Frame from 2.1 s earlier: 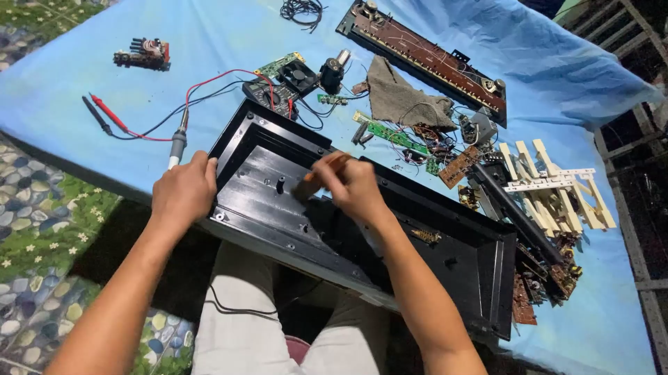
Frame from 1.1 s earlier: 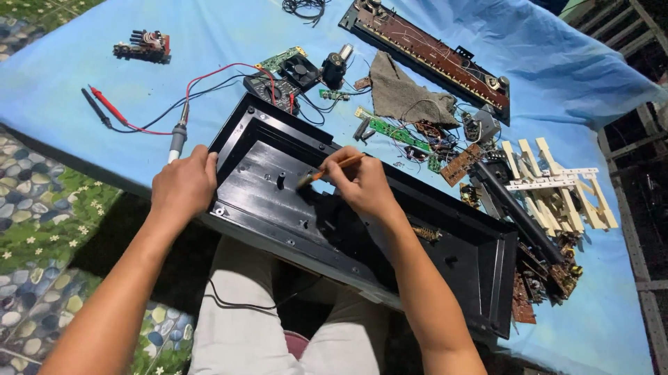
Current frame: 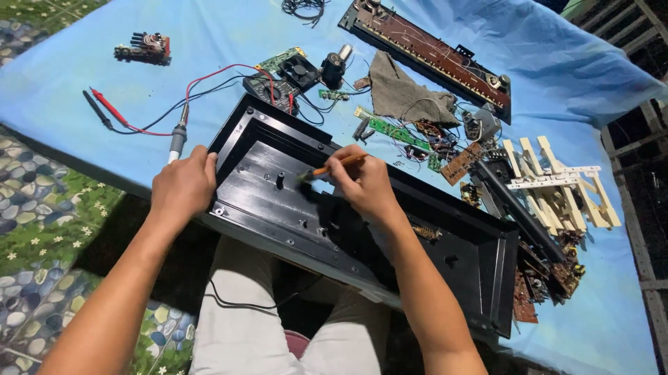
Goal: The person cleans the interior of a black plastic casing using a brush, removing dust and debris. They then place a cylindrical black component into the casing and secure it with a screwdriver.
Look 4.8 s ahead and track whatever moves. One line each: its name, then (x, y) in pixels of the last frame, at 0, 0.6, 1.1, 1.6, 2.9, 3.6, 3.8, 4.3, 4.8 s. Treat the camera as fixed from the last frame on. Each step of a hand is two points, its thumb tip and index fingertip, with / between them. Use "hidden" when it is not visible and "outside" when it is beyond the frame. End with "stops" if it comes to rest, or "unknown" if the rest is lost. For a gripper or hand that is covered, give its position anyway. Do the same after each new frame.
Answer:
orange-handled paintbrush: (326, 169) (316, 188) (329, 165) (313, 191) (339, 159) (351, 167) (354, 163) (349, 169) (370, 173)
right hand: (328, 165)/(327, 170) (312, 179)/(316, 190) (329, 158)/(331, 168) (304, 186)/(313, 192) (334, 150)/(341, 167) (351, 166)/(351, 170) (355, 159)/(352, 161) (356, 165)/(351, 169) (358, 170)/(360, 175)

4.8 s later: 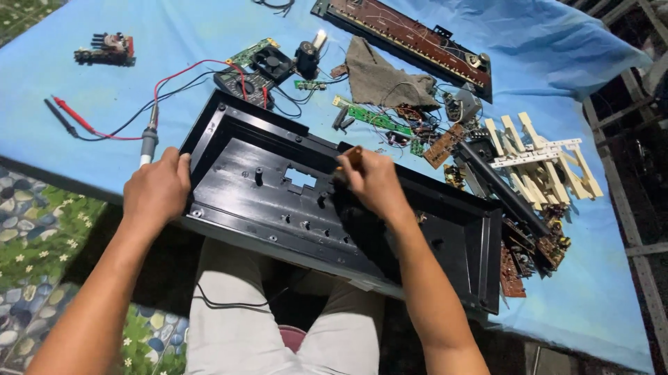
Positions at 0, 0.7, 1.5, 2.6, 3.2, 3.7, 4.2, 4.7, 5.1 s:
orange-handled paintbrush: (348, 162) (351, 154) (338, 151) (315, 178) (310, 198) (321, 167) (293, 186) (308, 152) (301, 169)
right hand: (335, 161)/(338, 166) (344, 158)/(351, 153) (326, 151)/(335, 160) (303, 179)/(311, 190) (297, 201)/(298, 207) (316, 165)/(319, 176) (284, 187)/(293, 199) (303, 147)/(304, 153) (294, 162)/(292, 169)

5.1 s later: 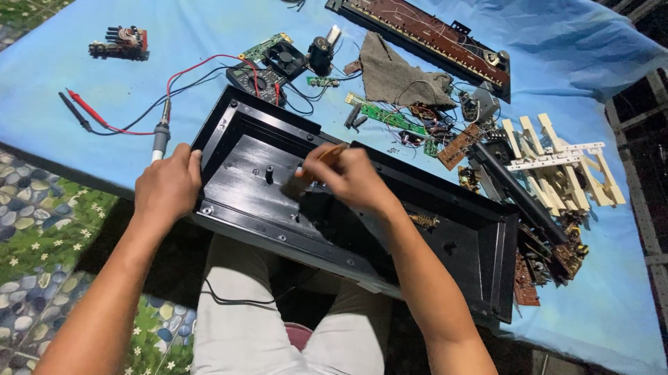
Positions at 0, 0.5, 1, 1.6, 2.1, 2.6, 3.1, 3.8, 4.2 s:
orange-handled paintbrush: (311, 170) (334, 146) (340, 168) (331, 160) (322, 159) (345, 171) (436, 195) (433, 209) (450, 200)
black plastic casing: (348, 213) (347, 212) (346, 210) (345, 211) (346, 211) (345, 208) (341, 204) (331, 205) (321, 205)
left hand: (200, 153)/(188, 172) (199, 153)/(186, 172) (194, 153)/(182, 166) (194, 154)/(181, 167) (196, 153)/(184, 167) (197, 154)/(183, 167) (196, 155)/(182, 168) (190, 153)/(176, 170) (179, 156)/(170, 169)
right hand: (305, 163)/(302, 170) (330, 143)/(327, 149) (332, 169)/(328, 170) (328, 160)/(324, 161) (319, 156)/(319, 160) (340, 170)/(340, 171) (437, 191)/(431, 192) (430, 209)/(426, 208) (447, 197)/(439, 200)

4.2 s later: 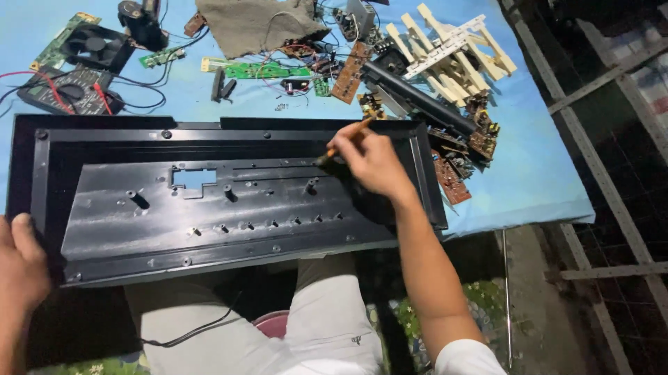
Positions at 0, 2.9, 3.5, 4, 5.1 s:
orange-handled paintbrush: (342, 142) (391, 179) (326, 206) (363, 214) (289, 214)
right hand: (337, 140)/(332, 146) (378, 187)/(381, 198) (313, 205)/(317, 218) (355, 216)/(351, 219) (285, 212)/(279, 218)

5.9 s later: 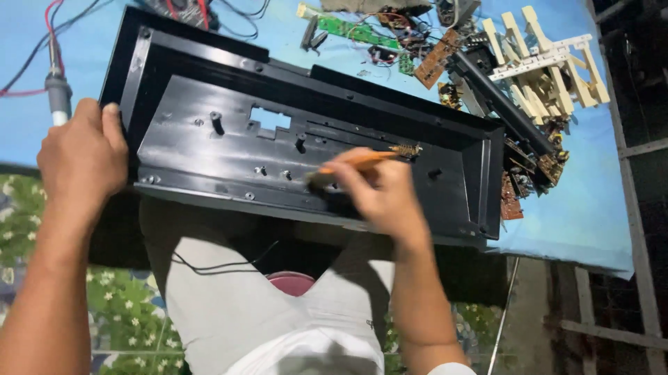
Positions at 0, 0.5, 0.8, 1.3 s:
orange-handled paintbrush: (344, 167) (392, 184) (300, 159) (446, 197)
right hand: (338, 170)/(332, 170) (378, 194)/(380, 193) (297, 165)/(292, 167) (437, 195)/(433, 198)

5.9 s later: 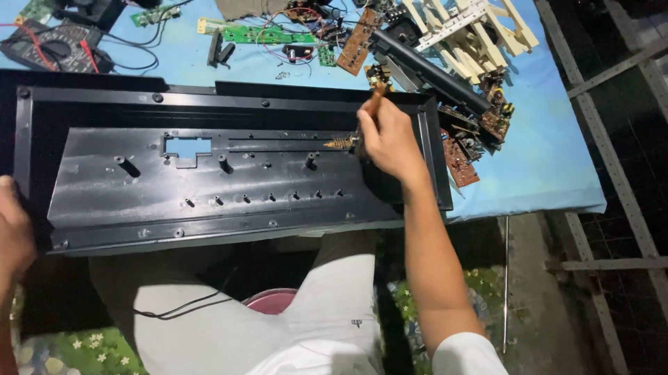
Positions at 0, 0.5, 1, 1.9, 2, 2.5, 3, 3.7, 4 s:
orange-handled paintbrush: (371, 111) (376, 94) (333, 90) (321, 90) (336, 89) (303, 85) (286, 79) (254, 81) (241, 86)
right hand: (364, 112)/(364, 124) (371, 90)/(374, 100) (337, 97)/(333, 101) (312, 83)/(319, 95) (326, 78)/(332, 90) (290, 73)/(298, 87) (268, 73)/(287, 90) (235, 74)/(248, 87) (226, 79)/(237, 93)

